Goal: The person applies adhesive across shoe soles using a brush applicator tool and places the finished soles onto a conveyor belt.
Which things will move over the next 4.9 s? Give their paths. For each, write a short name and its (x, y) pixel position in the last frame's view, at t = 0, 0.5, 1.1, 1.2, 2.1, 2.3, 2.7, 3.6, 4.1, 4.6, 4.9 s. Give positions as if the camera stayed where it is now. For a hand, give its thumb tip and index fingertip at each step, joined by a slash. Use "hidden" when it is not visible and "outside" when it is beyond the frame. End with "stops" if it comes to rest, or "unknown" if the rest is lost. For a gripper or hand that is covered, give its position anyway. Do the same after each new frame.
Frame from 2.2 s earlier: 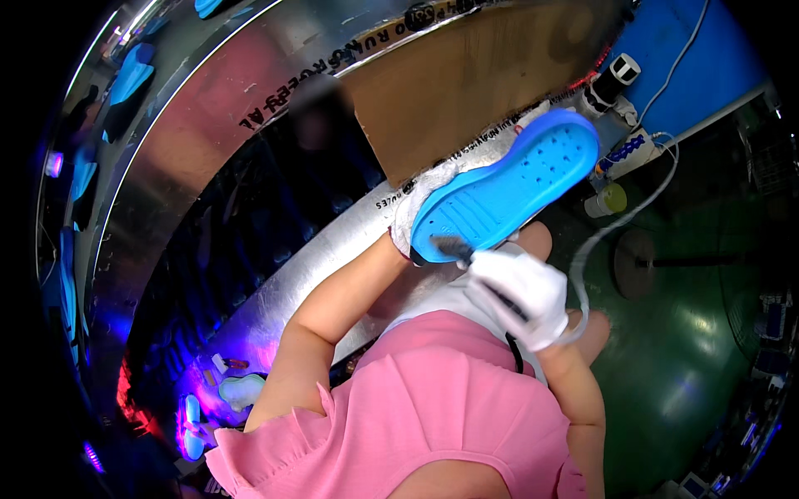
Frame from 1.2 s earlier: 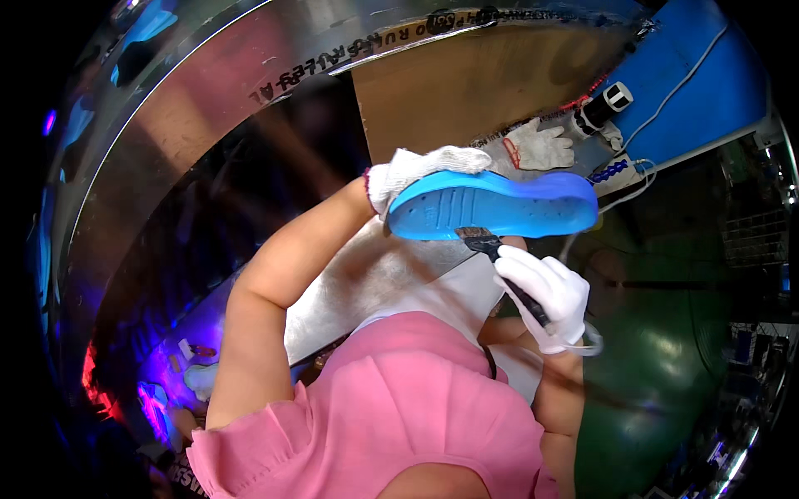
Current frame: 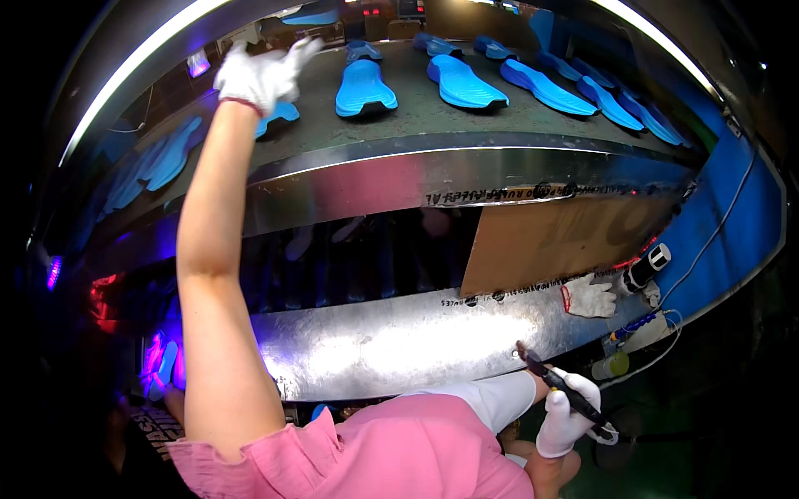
black brush applicator with tube: (559, 387) (542, 379) (592, 393) (577, 378) (508, 359) (510, 362) (502, 361) (501, 383) (500, 397) (520, 387) (531, 392)
blue shoe sole: hidden (156, 164) (504, 283) (506, 317) (517, 334) (521, 329) (518, 324) (537, 330) (533, 359) (533, 336) (529, 329)
left hand: (256, 35)/(307, 29) (164, 175)/(161, 170) (465, 370)/(472, 361) (481, 368)/(488, 361) (488, 318)/(523, 333) (481, 309)/(525, 327) (478, 311)/(527, 327) (509, 282)/(547, 318) (525, 311)/(526, 318) (537, 295)/(555, 294) (524, 289)/(537, 283)
right hand: (553, 396)/(570, 379) (533, 386)/(547, 373) (590, 390)/(594, 386) (576, 375)/(580, 372) (500, 358)/(510, 347) (509, 357)/(518, 349) (496, 363)/(505, 350) (498, 386)/(501, 372) (496, 398)/(497, 381) (522, 393)/(521, 378) (533, 395)/(530, 382)

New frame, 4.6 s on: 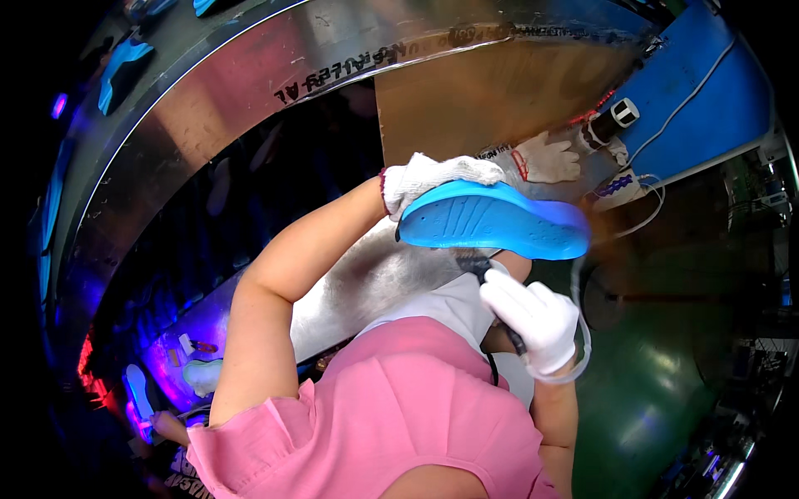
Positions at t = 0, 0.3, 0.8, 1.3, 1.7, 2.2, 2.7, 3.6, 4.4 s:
black brush applicator with tube: (497, 303) (512, 308) (504, 269) (531, 295) (516, 285) (509, 267) (517, 272) (498, 211) (470, 288)
blue shoe sole: (494, 223) (487, 213) (505, 189) hidden (174, 5) stops
blue shoe sole: hidden hidden hidden hidden hidden hidden hidden (457, 213) (477, 204)
left hand: (490, 177)/(513, 169) (468, 171)/(484, 157) (457, 162)/(508, 178) unknown
right hand: (500, 308)/(494, 293) (515, 309)/(508, 298) (495, 262)/(501, 252) (515, 304)/(535, 278) (503, 291)/(516, 269) (503, 275)/(511, 254) (499, 278)/(516, 257) (483, 208)/(491, 208) (458, 300)/(460, 292)

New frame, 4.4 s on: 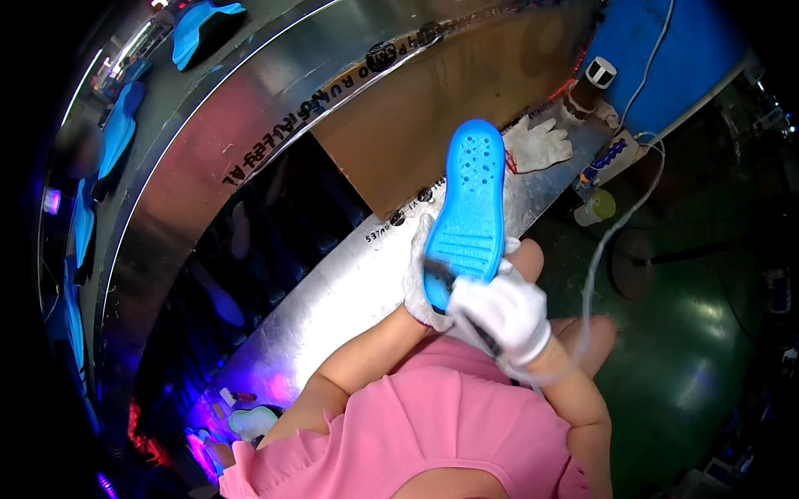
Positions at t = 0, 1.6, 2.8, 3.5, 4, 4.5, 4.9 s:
black brush applicator with tube: (464, 309) (530, 290) (550, 311) (540, 285) (559, 243) (482, 229) (503, 238)
blue shoe sole: (468, 212) (495, 229) hidden (88, 190) stops
blue shoe sole: hidden hidden hidden (53, 293) (456, 213) (459, 217) (483, 225)
left hand: (419, 211)/(496, 221) (445, 196)/(462, 190) unknown
right hand: (457, 322)/(454, 316) (518, 307)/(514, 291) (546, 331)/(561, 287) (530, 292)/(536, 269) (555, 238)/(556, 231) (466, 236)/(473, 232) (493, 246)/(502, 234)

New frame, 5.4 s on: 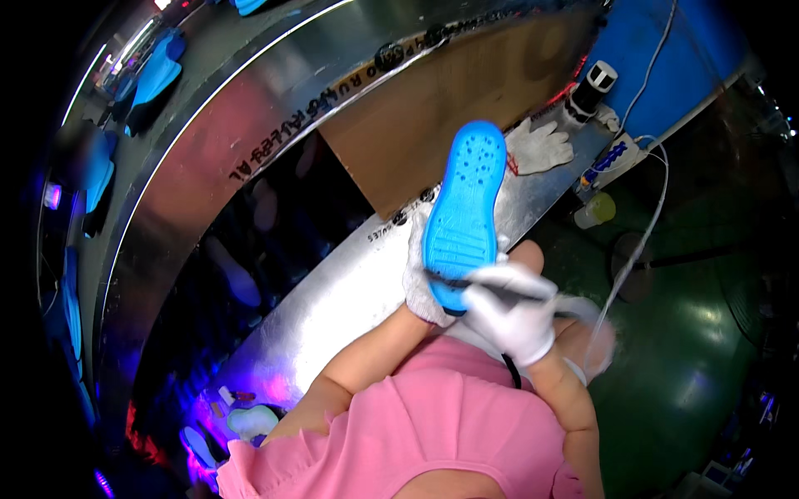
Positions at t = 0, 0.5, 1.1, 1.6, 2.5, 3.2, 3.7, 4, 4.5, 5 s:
black brush applicator with tube: (484, 288) (500, 284) (507, 277) (500, 315) (527, 315) (486, 321) (517, 309) (513, 298) (511, 297) (539, 262)
blue shoe sole: (464, 215) (461, 200) (494, 215) (499, 247) (477, 219) (477, 197) (73, 243) (128, 115) stops
blue shoe sole: hidden hidden hidden hidden hidden hidden hidden hidden (67, 309) (54, 249)
left hand: (418, 211)/(485, 216) (404, 203)/(480, 202) (436, 178)/(503, 207) (485, 204)/(493, 209) (429, 179)/(452, 171) (397, 185)/(478, 194) (66, 342)/(69, 279) (78, 272)/(60, 286) (74, 336)/(67, 331) (78, 311)/(72, 306)
right hand: (473, 291)/(481, 274) (479, 285)/(487, 272) (479, 296)/(485, 278) (485, 317)/(475, 303) (527, 313)/(526, 299) (477, 311)/(476, 301) (498, 326)/(516, 294) (497, 310)/(509, 286) (497, 310)/(507, 283) (536, 267)/(541, 251)

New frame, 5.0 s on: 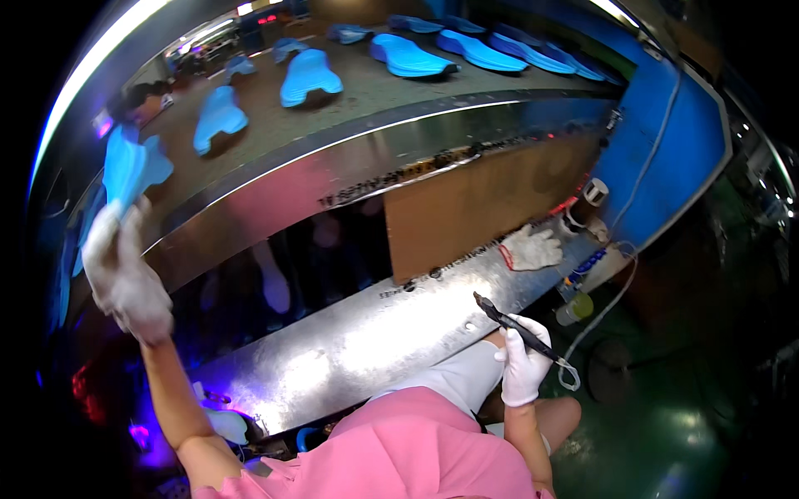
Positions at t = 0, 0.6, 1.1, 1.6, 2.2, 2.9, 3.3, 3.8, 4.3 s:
black brush applicator with tube: (516, 328) (498, 301) (501, 331) (458, 359) (464, 370) (481, 377) (509, 359) (522, 322) (551, 364)
blue shoe sole: (125, 168) (457, 303) (466, 297) (466, 284) (492, 311) (487, 316) (480, 303) (497, 290) (285, 202)
left hand: (120, 234)/(115, 227) (438, 340)/(440, 327) (433, 300)/(473, 311) (437, 288)/(476, 299) (461, 278)/(489, 294) (477, 290)/(490, 290) (455, 290)/(475, 278) (452, 275)/(494, 298) (213, 191)/(323, 168)
right hand: (513, 332)/(518, 320) (493, 299)/(492, 307) (477, 335)/(483, 331) (457, 349)/(465, 338) (462, 370)/(459, 357) (485, 371)/(480, 357) (504, 363)/(502, 347) (506, 323)/(511, 312) (545, 370)/(559, 343)

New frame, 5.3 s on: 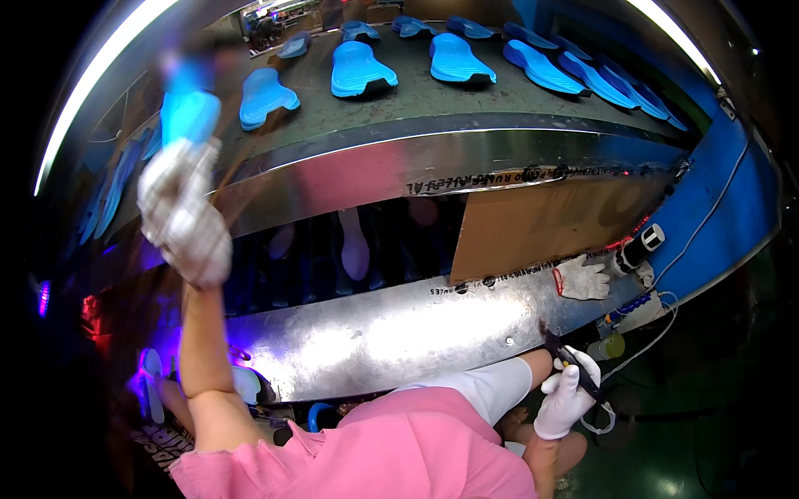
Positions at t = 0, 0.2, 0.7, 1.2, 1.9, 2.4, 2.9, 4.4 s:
black brush applicator with tube: (577, 371) (592, 377) (536, 322) (523, 334) (498, 358) (492, 379) (508, 386) (546, 340)
blue shoe sole: (187, 112) (440, 213) (497, 315) (517, 325) (517, 296) (539, 324) (529, 339) (548, 287)
left hand: (206, 165)/(197, 159) (412, 372)/(432, 349) (462, 307)/(479, 314) (477, 315)/(512, 332) (476, 283)/(530, 310) (509, 274)/(536, 303) (524, 302)/(527, 308) (501, 261)/(545, 289)
right hand: (571, 366)/(576, 352) (588, 377)/(592, 367) (530, 320)/(530, 326) (521, 332)/(527, 327) (505, 353)/(514, 346) (493, 378)/(494, 365) (508, 382)/(508, 365) (533, 341)/(541, 328)

